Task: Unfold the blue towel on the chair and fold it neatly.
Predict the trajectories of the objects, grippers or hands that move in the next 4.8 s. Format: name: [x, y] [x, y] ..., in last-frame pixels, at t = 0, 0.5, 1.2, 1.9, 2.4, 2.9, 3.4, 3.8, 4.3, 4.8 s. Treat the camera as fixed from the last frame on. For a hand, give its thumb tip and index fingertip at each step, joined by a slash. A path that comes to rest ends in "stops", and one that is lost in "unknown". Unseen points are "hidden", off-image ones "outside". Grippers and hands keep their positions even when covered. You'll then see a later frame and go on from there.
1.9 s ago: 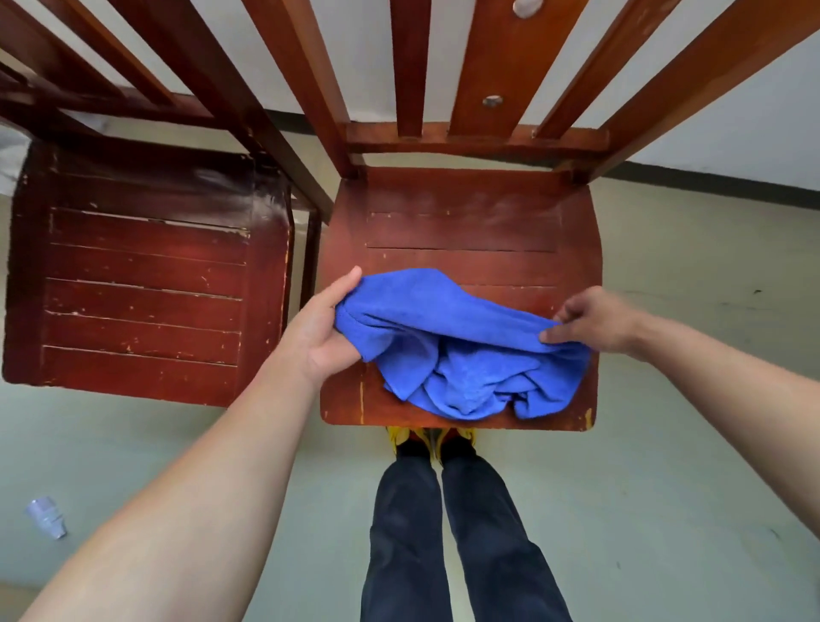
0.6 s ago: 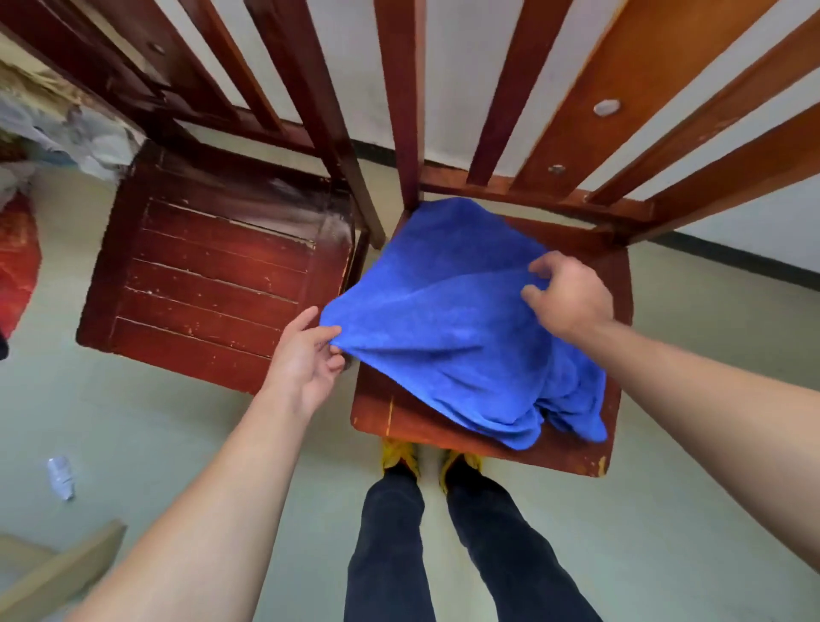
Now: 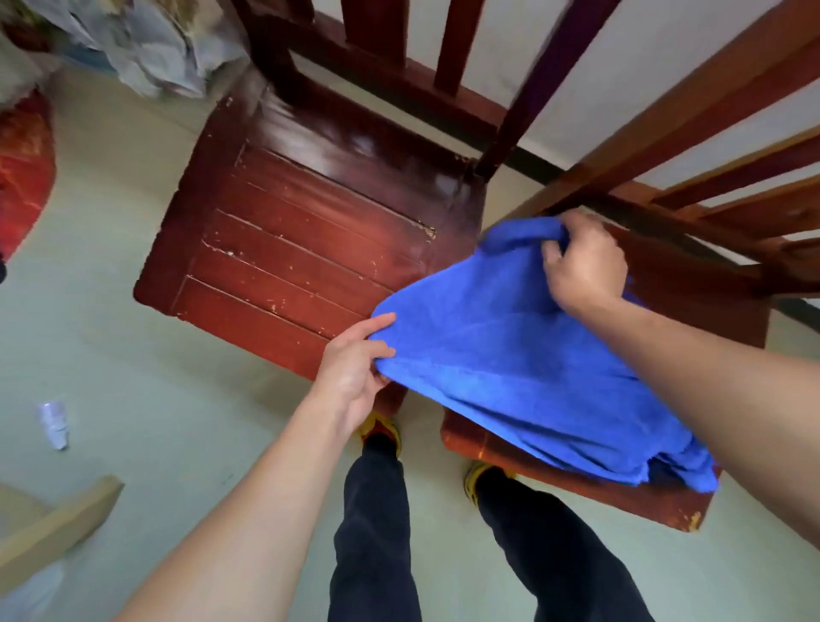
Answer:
blue towel: [538, 357] [390, 275] [354, 264] [404, 276] [452, 291] [448, 289] [456, 291] [453, 291] [464, 305] [471, 309]
left hand: [391, 358]/[397, 321] [209, 314]/[212, 277] [229, 270]/[224, 244] [521, 402]/[522, 380] [539, 437]/[530, 393] [529, 415]/[524, 379] [534, 410]/[529, 374] [536, 423]/[539, 396] [555, 414]/[553, 404] [560, 381]/[556, 364]
right hand: [553, 240]/[556, 225] [357, 92]/[351, 86] [382, 225]/[378, 175] [663, 355]/[676, 369] [728, 311]/[744, 310] [629, 354]/[636, 359] [681, 345]/[696, 351] [601, 438]/[624, 453] [661, 454]/[679, 466] [704, 328]/[710, 335]

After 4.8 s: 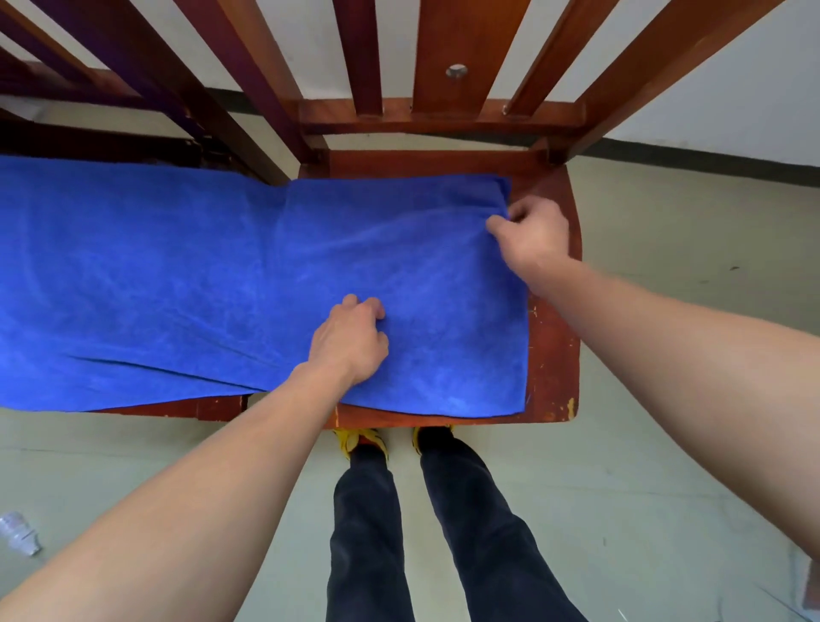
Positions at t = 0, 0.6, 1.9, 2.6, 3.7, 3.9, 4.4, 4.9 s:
blue towel: [237, 292] [255, 266] [258, 278] [30, 351] [79, 305] [74, 301] [88, 290] [130, 287]
left hand: [374, 328]/[376, 311] [400, 242]/[409, 194] [457, 413]/[459, 400] [28, 493]/[67, 504] [9, 379]/outside [18, 380]/outside outside [21, 182]/outside
right hand: [491, 221]/[501, 227] [548, 195]/[556, 175] [495, 169]/[506, 165] [31, 100]/[61, 91] outside outside [184, 193]/[210, 180] [210, 192]/[261, 181]

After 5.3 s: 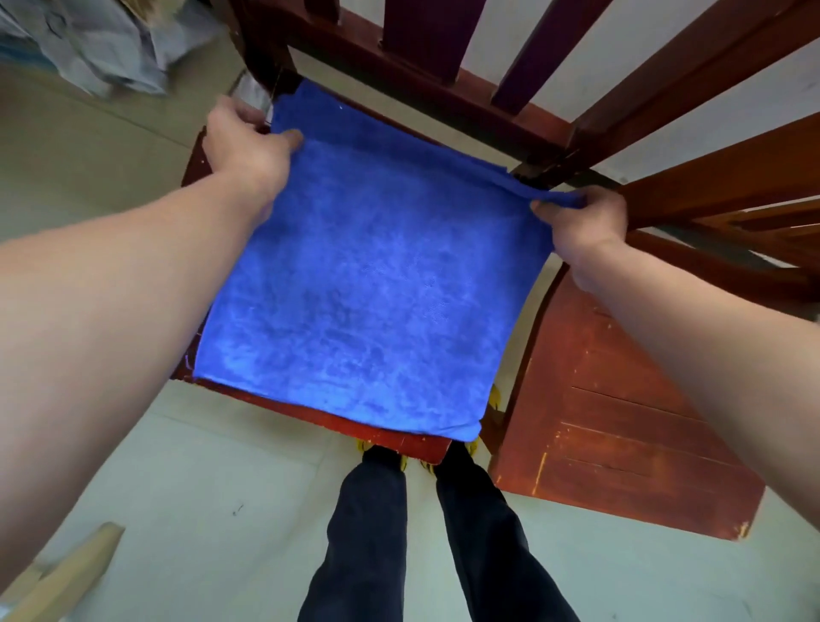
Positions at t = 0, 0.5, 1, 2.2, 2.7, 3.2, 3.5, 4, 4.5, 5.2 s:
blue towel: [378, 276] [391, 271] [371, 286] [333, 383] [354, 304] [355, 299] [353, 297] [363, 294] [378, 277] [373, 276]
left hand: [300, 125]/[262, 114] [277, 335]/[253, 323] [206, 368]/[190, 376] [76, 382]/[89, 361] [232, 177]/[236, 181] [266, 214]/[255, 169] [265, 214]/[253, 169] [268, 216]/[252, 171] [269, 218]/[245, 172] [256, 303]/[213, 305]
right hand: [532, 198]/[550, 200] [452, 396]/[468, 411] [415, 475]/[452, 429] [492, 520]/[489, 487] [513, 289]/[525, 303] [469, 299]/[500, 298] [512, 265]/[499, 264] [516, 274]/[532, 297] [539, 242]/[550, 264] [497, 351]/[506, 363]

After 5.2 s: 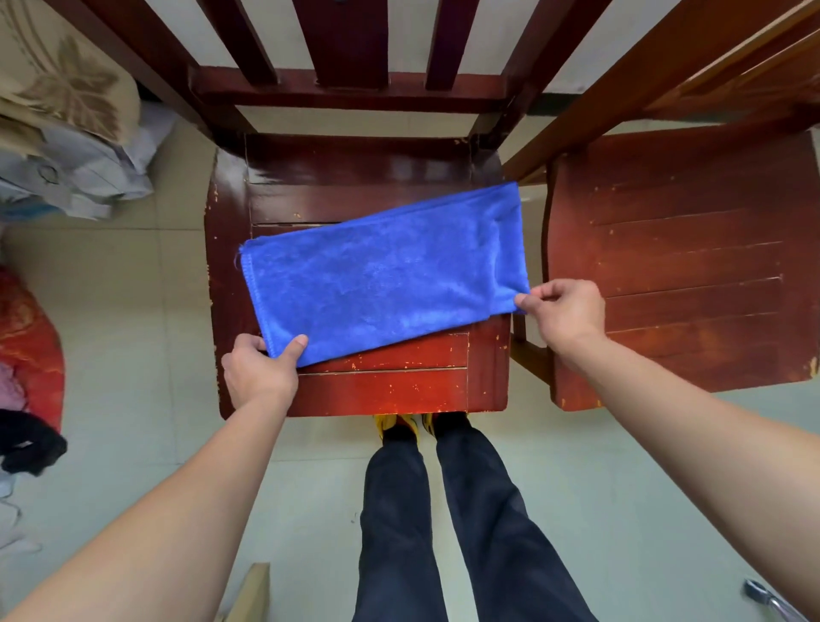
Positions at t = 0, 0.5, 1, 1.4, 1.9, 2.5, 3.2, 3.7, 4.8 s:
blue towel: [387, 274] [396, 278] [392, 280] [388, 295] [390, 293] [391, 291] [320, 297] [303, 307] [317, 308]
left hand: [302, 335]/[269, 350] [303, 334]/[269, 350] [297, 316]/[289, 329] [285, 307]/[256, 308] [333, 302]/[308, 260] [335, 305]/[306, 255] [172, 344]/[165, 334] [194, 330]/[191, 304] [272, 377]/[261, 385]
right hand: [517, 295]/[529, 302] [540, 298]/[538, 300] [501, 221]/[510, 248] [512, 248]/[521, 258] [420, 320]/[418, 279] [491, 283]/[507, 291] [293, 315]/[294, 281] [351, 256]/[339, 231] [387, 354]/[384, 347]

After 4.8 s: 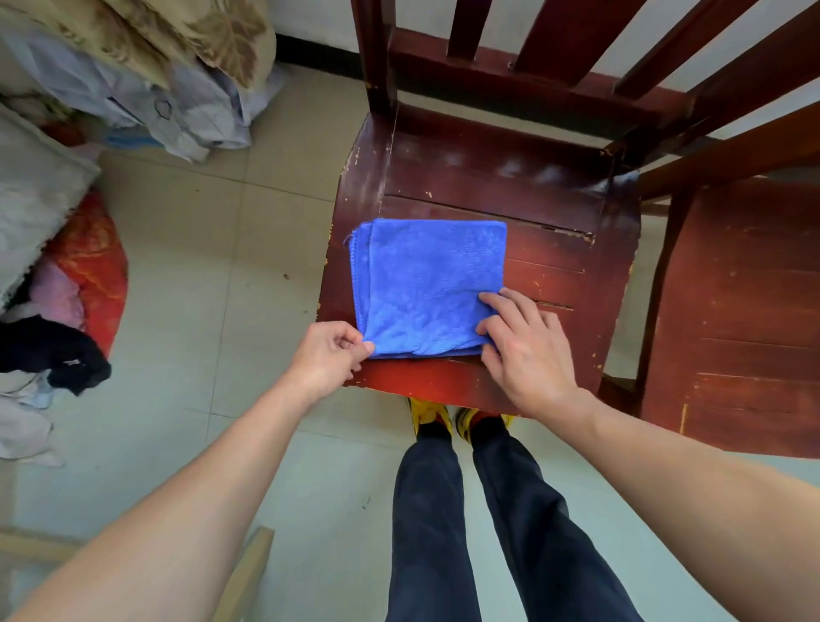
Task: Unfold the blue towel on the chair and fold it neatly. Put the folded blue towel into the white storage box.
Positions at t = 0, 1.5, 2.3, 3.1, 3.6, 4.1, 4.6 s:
blue towel: [429, 287] [461, 335] [469, 340] outside hidden hidden hidden
left hand: [370, 346]/[363, 350] [411, 334]/[402, 322] [431, 344]/[439, 313] outside unknown
right hand: [488, 347]/[486, 339] [480, 394]/[470, 384] [492, 366]/[502, 337] outside unknown

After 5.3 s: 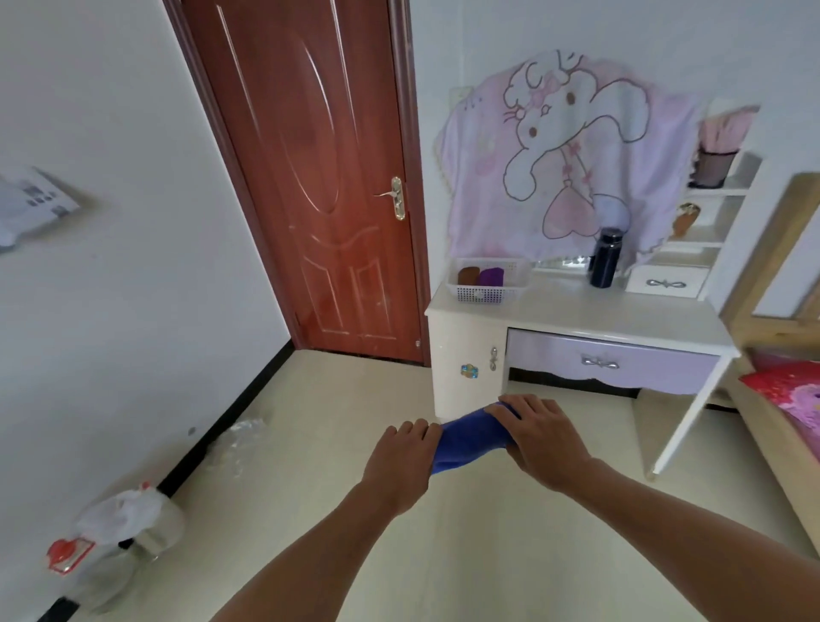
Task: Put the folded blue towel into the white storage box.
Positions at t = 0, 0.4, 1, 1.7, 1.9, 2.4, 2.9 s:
blue towel: [470, 437] [485, 343] [503, 267] [515, 264] [514, 278] stops
left hand: [428, 455]/[434, 434] [459, 347]/[463, 333] [485, 274]/[483, 271] [509, 272]/[504, 267] [508, 285]/[503, 282] [514, 288]/[515, 286] [498, 276]/[497, 278]
right hand: [512, 460]/[497, 419] [515, 357]/[504, 329] [517, 260]/[517, 249] [515, 250]/[509, 249] [512, 265]/[506, 266] [525, 274]/[512, 265] [523, 277]/[516, 268]

